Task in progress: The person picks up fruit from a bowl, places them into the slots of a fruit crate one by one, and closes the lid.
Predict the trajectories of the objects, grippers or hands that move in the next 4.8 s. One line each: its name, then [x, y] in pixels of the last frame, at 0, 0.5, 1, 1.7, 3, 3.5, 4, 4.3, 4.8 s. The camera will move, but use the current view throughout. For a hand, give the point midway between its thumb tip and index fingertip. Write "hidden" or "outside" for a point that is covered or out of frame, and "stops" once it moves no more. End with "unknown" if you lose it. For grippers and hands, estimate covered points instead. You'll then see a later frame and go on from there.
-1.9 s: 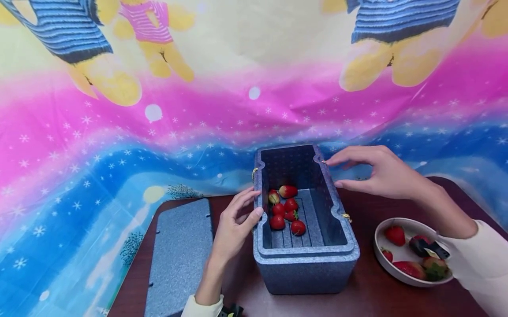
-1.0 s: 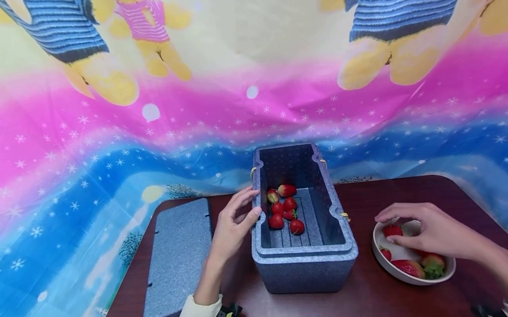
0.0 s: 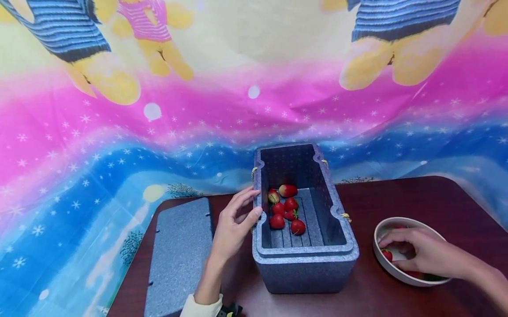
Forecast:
small red strawberry: [387, 255] [389, 256] [390, 255] [396, 247] [388, 200] [367, 190] [347, 186] [339, 180] [320, 178]
right hand: [390, 256] [390, 258] [392, 258] [397, 250] [391, 203] [369, 193] [349, 188] [342, 182] [322, 178]

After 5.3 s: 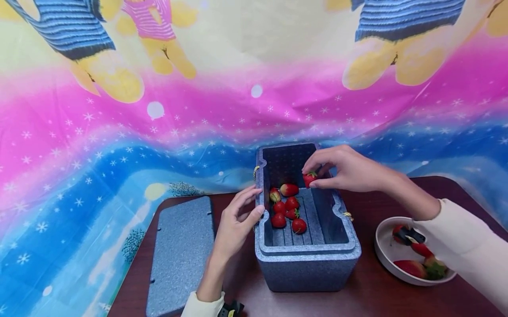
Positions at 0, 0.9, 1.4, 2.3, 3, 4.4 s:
small red strawberry: [310, 180] [301, 188] [301, 189] [310, 207] stops
right hand: [310, 181] [300, 190] [300, 193] [305, 186] [355, 193] [408, 254]

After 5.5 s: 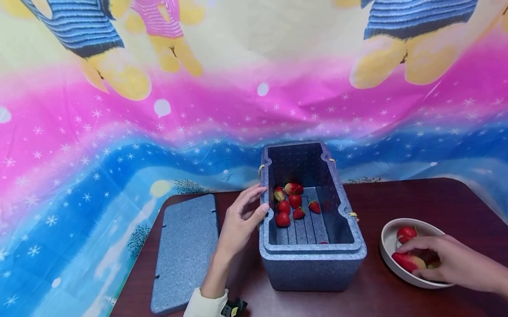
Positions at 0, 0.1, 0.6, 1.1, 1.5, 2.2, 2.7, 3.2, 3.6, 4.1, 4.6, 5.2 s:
large elongated strawberry: [409, 262] [410, 258] [415, 241] [411, 221] [399, 210] [368, 190] [346, 186] [326, 188] [313, 191] [301, 196] [301, 199] [299, 218]
right hand: [411, 264] [412, 261] [418, 247] [413, 226] [402, 217] [371, 196] [349, 192] [328, 193] [313, 196] [302, 199] [301, 203] [301, 205]

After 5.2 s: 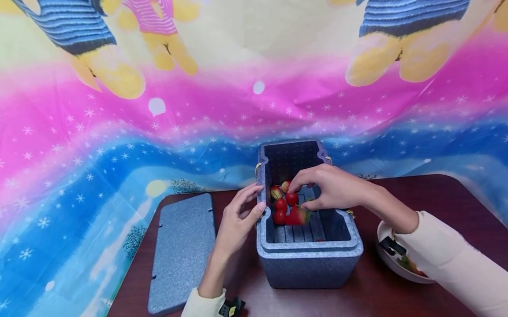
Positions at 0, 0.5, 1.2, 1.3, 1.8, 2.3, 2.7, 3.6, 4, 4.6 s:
large elongated strawberry: [296, 217] [307, 239] stops
round red strawberry with thin stem: [401, 231] [401, 231] [401, 231] [401, 231] [401, 231] [401, 231] [401, 231] [389, 240] [390, 237] [399, 223]
right hand: [298, 203] [300, 196] [349, 193] [359, 196] [394, 209] [408, 224] [407, 233] [395, 243] [396, 241] [409, 229]

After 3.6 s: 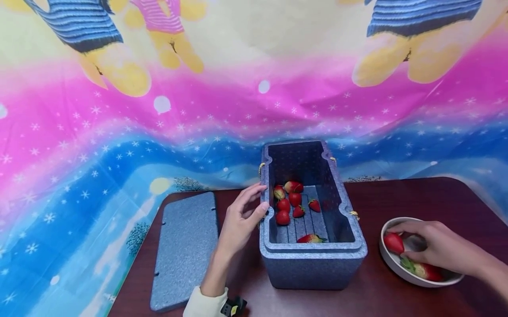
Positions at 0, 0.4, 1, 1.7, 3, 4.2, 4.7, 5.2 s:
round red strawberry with thin stem: [394, 242] [394, 240] [404, 226] [401, 202] [320, 187] [303, 195] [302, 198] [316, 216]
right hand: [399, 246] [401, 244] [413, 232] [406, 208] [321, 191] [304, 200] [304, 201] [301, 197]

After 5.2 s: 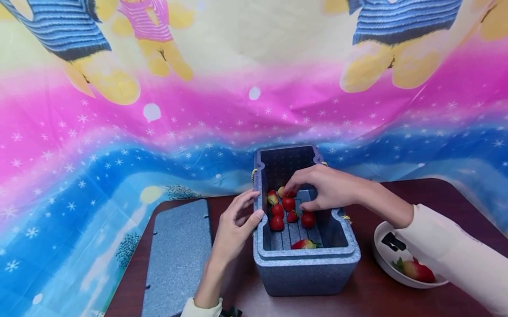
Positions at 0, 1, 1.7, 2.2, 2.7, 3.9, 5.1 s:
large leafy strawberry with yellow top: [415, 271] [415, 271] [415, 271] [415, 271] [404, 265] [400, 214] [337, 181]
right hand: [294, 201] [360, 206] [405, 236] [412, 259] [407, 266] [407, 219] [339, 183]

